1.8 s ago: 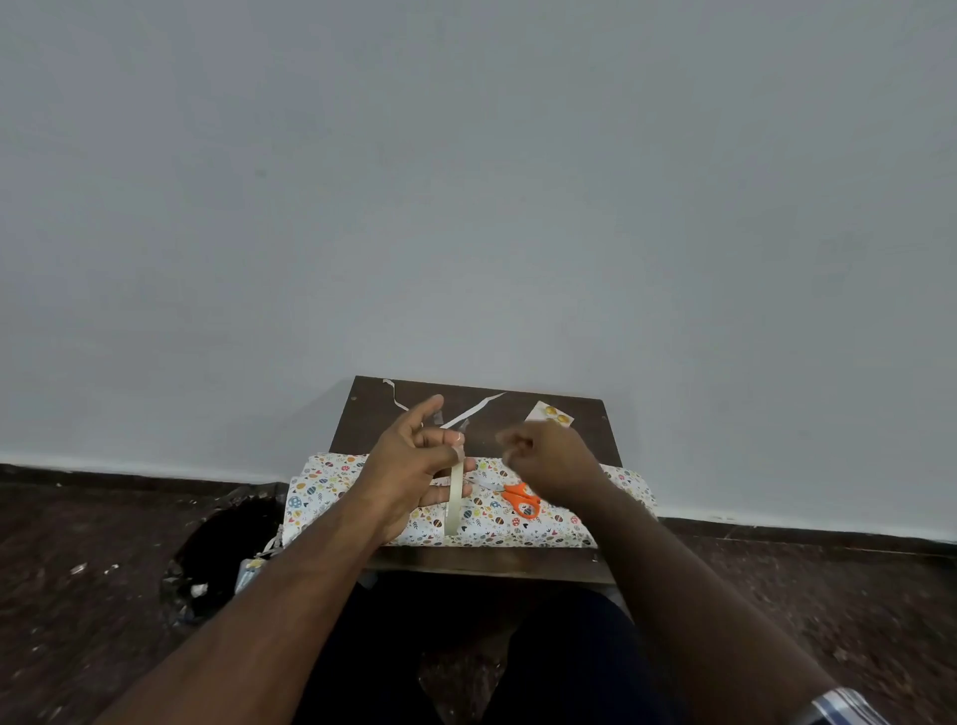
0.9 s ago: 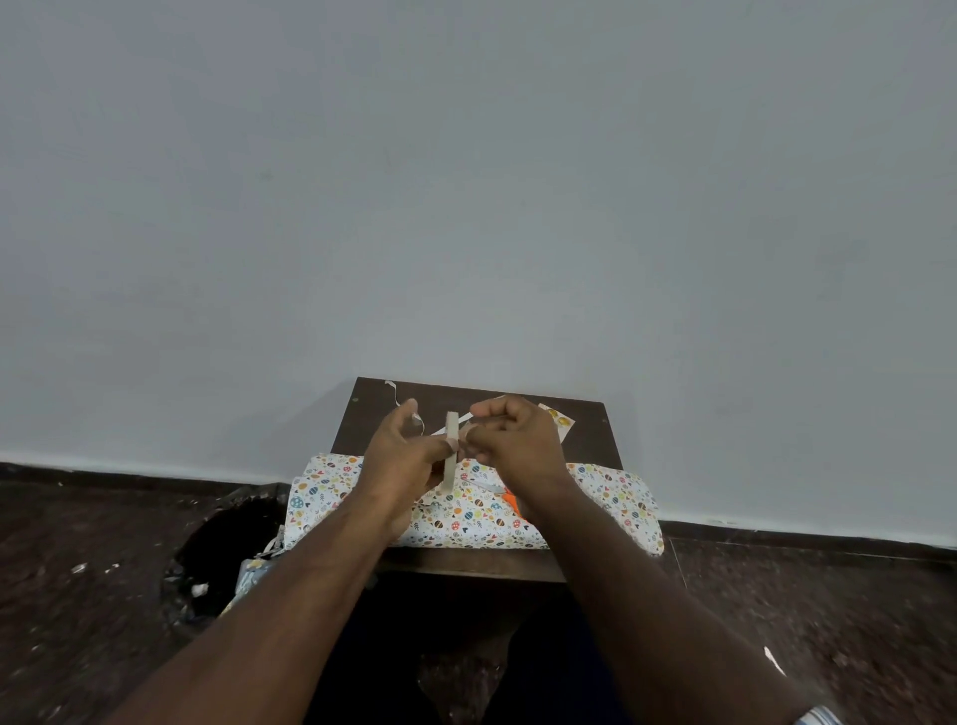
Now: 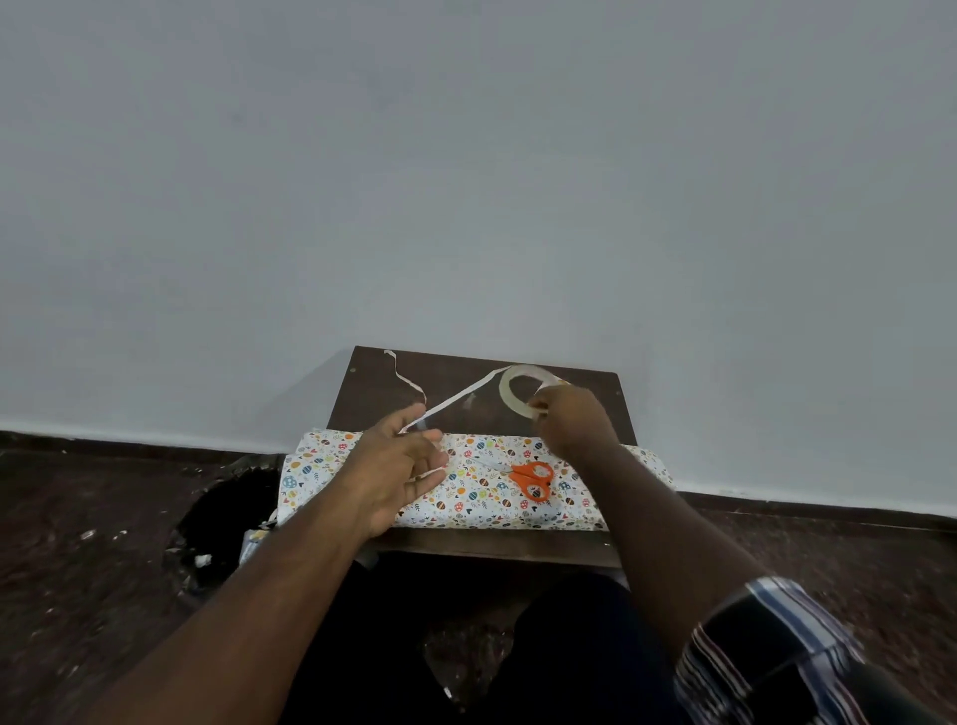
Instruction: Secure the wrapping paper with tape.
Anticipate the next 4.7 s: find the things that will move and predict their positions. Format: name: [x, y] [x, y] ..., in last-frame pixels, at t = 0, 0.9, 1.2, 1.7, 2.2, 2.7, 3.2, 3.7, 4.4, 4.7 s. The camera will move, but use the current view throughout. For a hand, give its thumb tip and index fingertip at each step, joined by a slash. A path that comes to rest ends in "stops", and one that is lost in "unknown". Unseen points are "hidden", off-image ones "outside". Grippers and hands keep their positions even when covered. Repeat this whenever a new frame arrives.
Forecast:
package in colorful patterned wrapping paper: [473, 481] [473, 481] [473, 481] [481, 485] [493, 487] stops
short strip of clear tape: [420, 423] [440, 426] [469, 429] hidden hidden hidden hidden hidden hidden hidden
left hand: [436, 449]/[431, 408] [443, 455]/[455, 413] [431, 449]/[460, 415] [444, 492]/[447, 451] [436, 491]/[453, 462] [406, 486]/[432, 467] [417, 486]/[418, 481] [437, 504]/[469, 470] [412, 494]/[456, 456] [428, 496]/[472, 465]
right hand: [544, 416]/[530, 403] [442, 432]/[456, 423] [470, 446]/[479, 433] [506, 476]/[505, 467] [526, 480]/[522, 473] [480, 476]/[486, 450] [454, 495]/[465, 434] [503, 490]/[517, 473] [474, 505]/[484, 497] [474, 507]/[479, 503]

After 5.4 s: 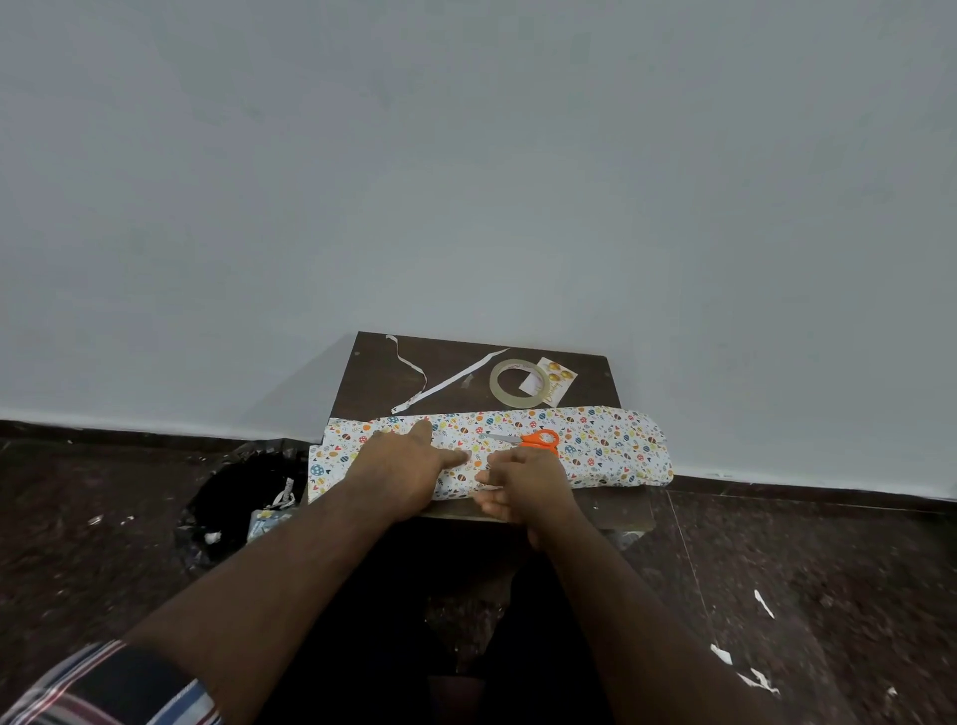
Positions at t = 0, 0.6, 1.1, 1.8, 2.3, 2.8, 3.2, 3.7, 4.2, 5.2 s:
roll of clear tape: [519, 383] [519, 383] [519, 383] [514, 379] [513, 374] [490, 377] [482, 378] [468, 412] [474, 429] [460, 423]
orange-handled scissors: [531, 441] [531, 441] [531, 441] [513, 365] [507, 364] [527, 362] [544, 386] [498, 357] [502, 355] [527, 406]
left hand: [431, 467]/[470, 443] [438, 470]/[469, 446] [413, 450]/[450, 420] [462, 424]/[470, 412] [465, 421]/[473, 414] [495, 393]/[486, 350] [482, 402]/[479, 347] [482, 425]/[494, 356] [477, 410]/[495, 379] [469, 383]/[473, 344]
right hand: [492, 475]/[487, 462] [483, 496]/[477, 460] [501, 460]/[495, 435] [523, 390]/[534, 378] [517, 399]/[521, 391] [499, 384]/[491, 382] [504, 363]/[503, 381] [501, 359]/[502, 369] [493, 366]/[498, 342] [522, 425]/[527, 411]

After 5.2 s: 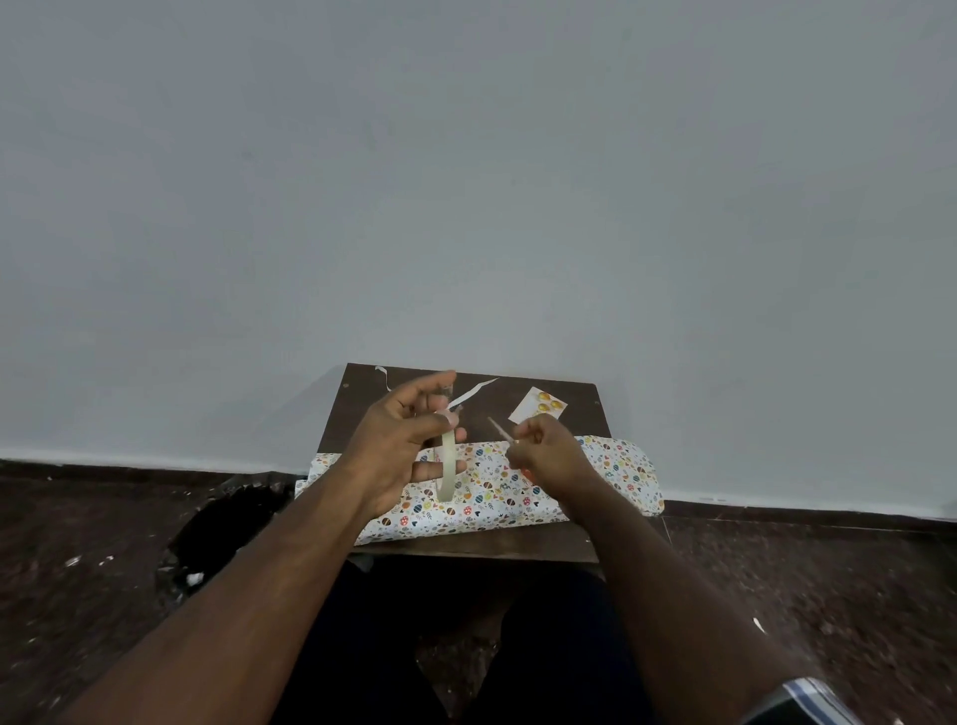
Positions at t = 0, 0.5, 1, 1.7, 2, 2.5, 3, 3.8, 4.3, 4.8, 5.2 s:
roll of clear tape: [447, 460] [446, 476] [449, 479] [443, 470] [445, 472] [447, 473] [443, 473] [448, 470] [452, 463] [444, 431] [452, 417]
orange-handled scissors: [513, 444] [513, 463] [504, 445] [494, 434] [494, 427] [496, 424] [497, 425] [534, 470] stops
short strip of clear tape: hidden hidden hidden hidden hidden hidden [453, 404] [438, 397] [426, 393] [407, 407] [409, 406]
left hand: [456, 418]/[459, 379] [453, 434]/[460, 391] [452, 434]/[463, 394] [449, 428]/[460, 388] [451, 429]/[463, 389] [452, 431]/[463, 392] [452, 427]/[459, 388] [451, 435]/[442, 385] [461, 433]/[428, 371] [444, 427]/[410, 391] [446, 424]/[417, 398]
right hand: [510, 458]/[515, 443] [508, 468]/[503, 447] [522, 461]/[509, 429] [513, 450]/[493, 428] [516, 441]/[485, 416] [518, 437]/[486, 412] [521, 436]/[491, 413] [470, 418]/[461, 388] [464, 419]/[453, 399] [460, 431]/[464, 412] [447, 449]/[448, 438]

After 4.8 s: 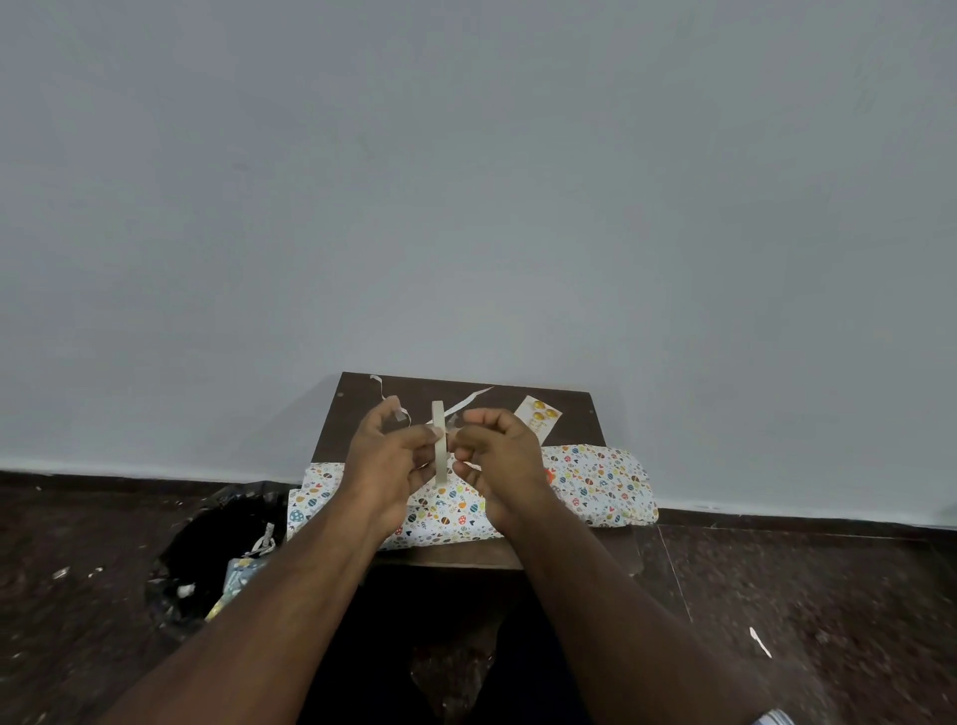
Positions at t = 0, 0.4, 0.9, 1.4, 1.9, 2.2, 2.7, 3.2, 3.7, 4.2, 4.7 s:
roll of clear tape: [440, 441] [447, 427] [500, 418] stops
short strip of clear tape: [402, 417] [405, 416] [418, 426] [415, 426] [434, 450] hidden hidden hidden hidden hidden hidden
left hand: [439, 437]/[405, 400] [441, 434]/[412, 407] [423, 456]/[428, 415] [419, 458]/[426, 414] [399, 479]/[407, 418] [384, 491]/[401, 463] [346, 510]/[398, 480] [344, 504]/[374, 472] [345, 507]/[386, 487] [347, 507]/[392, 493] [349, 507]/[392, 493]
right hand: [455, 441]/[459, 422] [442, 458]/[443, 448] [514, 438]/[507, 429] [422, 431]/[428, 426] [444, 464]/[447, 456] [443, 490]/[449, 483] [439, 497]/[447, 486] [400, 518]/[408, 509] [393, 522]/[403, 511] [393, 531]/[395, 519] [401, 553]/[399, 493]

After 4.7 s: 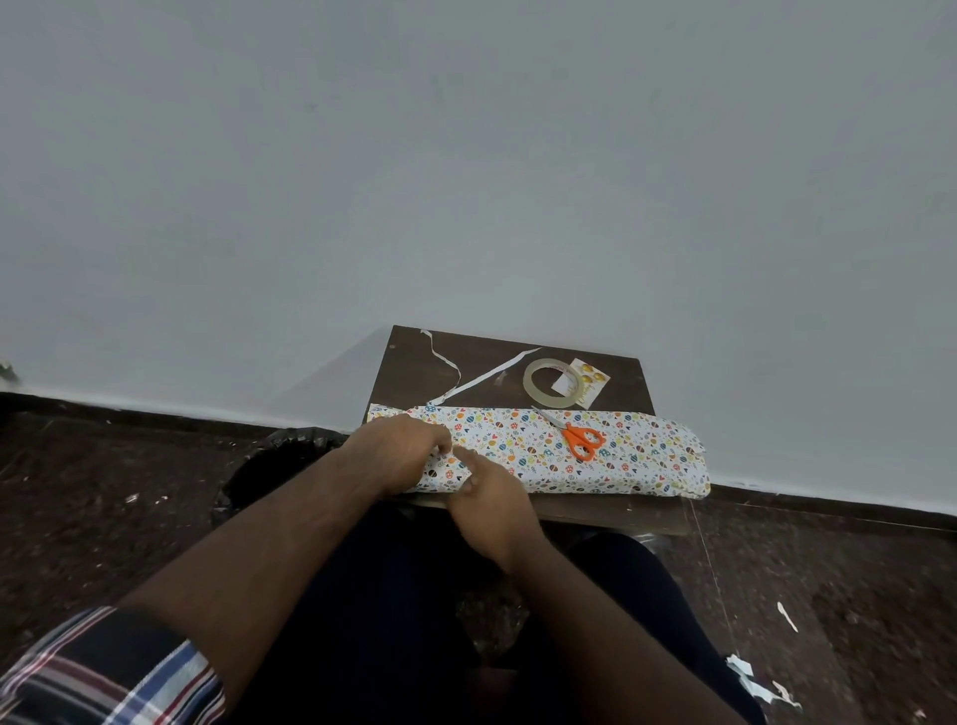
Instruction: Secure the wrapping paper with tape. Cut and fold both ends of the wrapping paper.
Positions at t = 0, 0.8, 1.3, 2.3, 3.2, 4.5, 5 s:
orange-handled scissors: [574, 437] [574, 437] [567, 431] [636, 429] [653, 372] [594, 446] [597, 461]
package in colorful patterned wrapping paper: [526, 451] [526, 451] [528, 452] [496, 420] [562, 296] [531, 356] [523, 376]
left hand: [408, 451]/[447, 442] [409, 459]/[445, 448] [423, 429]/[451, 418] [508, 462]/[511, 358] [530, 334]/[505, 200] [486, 346]/[444, 297] [397, 350]/[394, 365]
right hand: [459, 496]/[456, 441] [438, 504]/[446, 442] [553, 445]/[560, 418] [626, 433]/[613, 414] [633, 311]/[654, 292] [604, 385]/[603, 394] [600, 403]/[597, 410]

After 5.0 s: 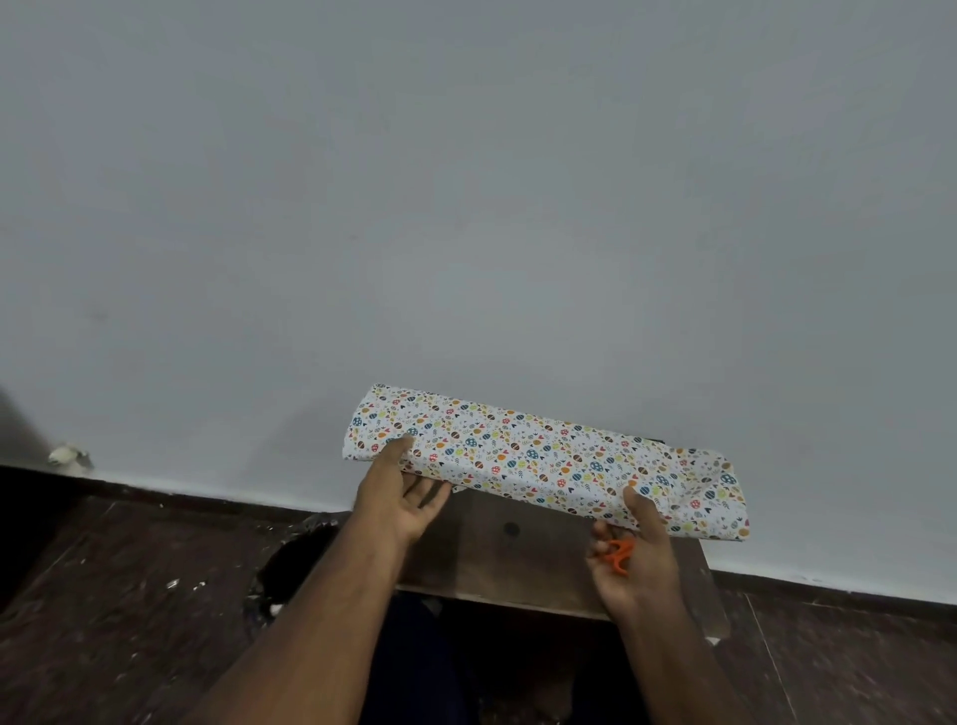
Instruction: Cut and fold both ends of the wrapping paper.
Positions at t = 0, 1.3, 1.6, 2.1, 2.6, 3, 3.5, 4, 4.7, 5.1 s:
orange-handled scissors: [618, 550] [644, 522] [750, 493] [653, 532] [628, 522] [641, 520] [646, 515] [655, 516] [623, 505] [596, 529]
package in colorful patterned wrapping paper: [541, 462] [524, 429] [504, 445] [479, 452] [468, 458] [455, 450] [414, 459] [399, 467] [384, 465] [385, 461]
left hand: [422, 439]/[420, 452] [488, 452]/[524, 398] [483, 482]/[516, 431] [493, 509]/[513, 454] [500, 464]/[497, 460] [495, 487]/[425, 470] [487, 505]/[482, 494] [470, 502]/[462, 490] [463, 497]/[452, 482] [463, 495]/[452, 479]
right hand: [615, 490]/[614, 496] [631, 471]/[629, 445] [687, 475]/[693, 475] [625, 491]/[612, 494] [584, 502]/[601, 483] [594, 504]/[639, 498] [602, 500]/[636, 494] [631, 499]/[633, 495] [618, 527]/[605, 502] [589, 556]/[585, 530]

